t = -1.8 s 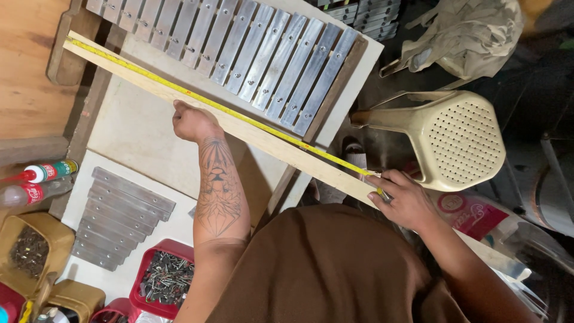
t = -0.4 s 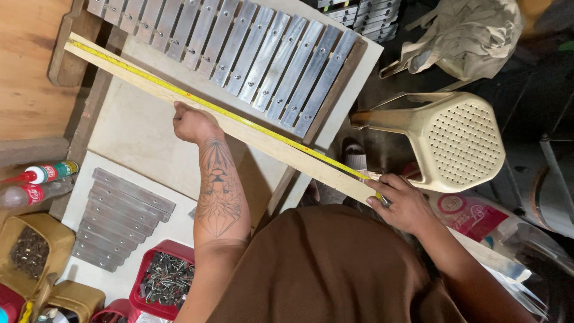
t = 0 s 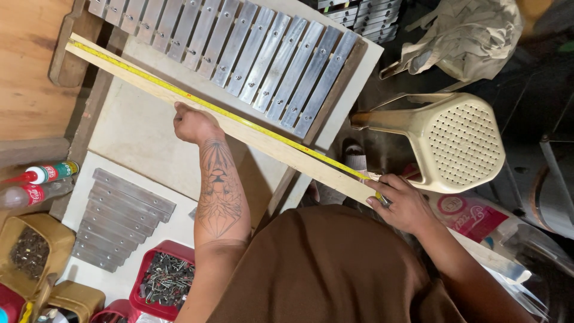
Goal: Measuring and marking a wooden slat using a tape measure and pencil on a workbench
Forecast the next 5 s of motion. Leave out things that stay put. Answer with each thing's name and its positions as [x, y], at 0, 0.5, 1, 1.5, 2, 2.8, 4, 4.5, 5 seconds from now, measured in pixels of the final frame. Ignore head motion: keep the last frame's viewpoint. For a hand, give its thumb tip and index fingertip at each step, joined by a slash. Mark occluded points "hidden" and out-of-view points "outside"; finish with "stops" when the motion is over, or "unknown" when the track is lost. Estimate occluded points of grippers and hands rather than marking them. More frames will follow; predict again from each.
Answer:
left hand: [180, 98]/[188, 102] [179, 102]/[188, 105] [180, 102]/[188, 104] [179, 101]/[187, 104] [180, 99]/[188, 102] [180, 101]/[188, 103] [180, 97]/[189, 100] [177, 100]/[185, 103] [174, 120]/[178, 123]

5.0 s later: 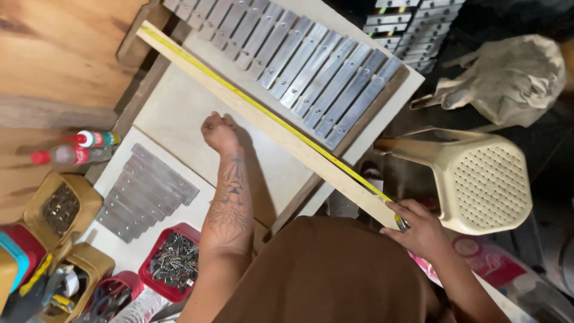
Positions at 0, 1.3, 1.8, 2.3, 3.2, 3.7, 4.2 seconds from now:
left hand: [214, 112]/[217, 115] [258, 117]/[263, 128] stops

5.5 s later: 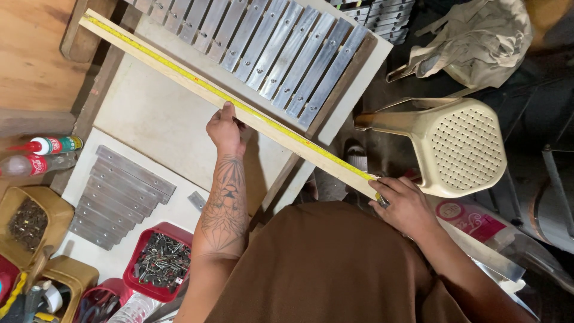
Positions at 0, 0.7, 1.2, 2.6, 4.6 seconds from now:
yellow and dark green utility knife: hidden hidden hidden [193, 315] [202, 303]
left hand: [228, 103]/[234, 113] [228, 103]/[234, 112] [228, 104]/[234, 110] [125, 243]/[130, 243] [198, 310]/[190, 309]

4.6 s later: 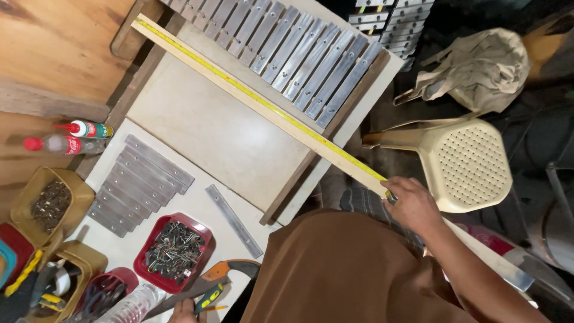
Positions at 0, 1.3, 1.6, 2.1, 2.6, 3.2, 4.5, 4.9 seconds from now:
long wooden slat: [323, 149] [336, 147] [326, 147] [325, 148] stops
yellow pencil: [212, 309] [200, 312] [208, 301] [208, 297] [209, 302] [235, 138] [240, 90] [220, 104]
yellow and dark green utility knife: [207, 300] [194, 280] [194, 280] [194, 280] [194, 280] hidden hidden hidden
left hand: [202, 307]/[194, 306] [205, 318]/[204, 305] [210, 319]/[204, 315] [210, 304]/[204, 296] [208, 313]/[203, 309] [261, 130]/[263, 130] [241, 96]/[255, 93] [245, 100]/[240, 107]

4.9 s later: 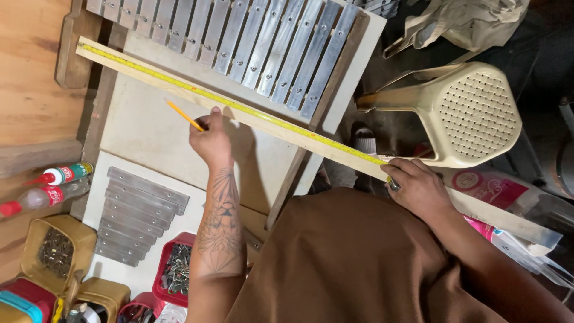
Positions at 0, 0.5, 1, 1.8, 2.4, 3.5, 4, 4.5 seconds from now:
yellow pencil: [191, 121] [214, 124] [213, 125] [212, 122] [214, 122] [207, 128] stops
left hand: [216, 110]/[213, 119] [229, 111]/[233, 120] [228, 111]/[232, 121] [228, 109]/[229, 123] [230, 107]/[232, 118] [225, 116]/[227, 126] stops

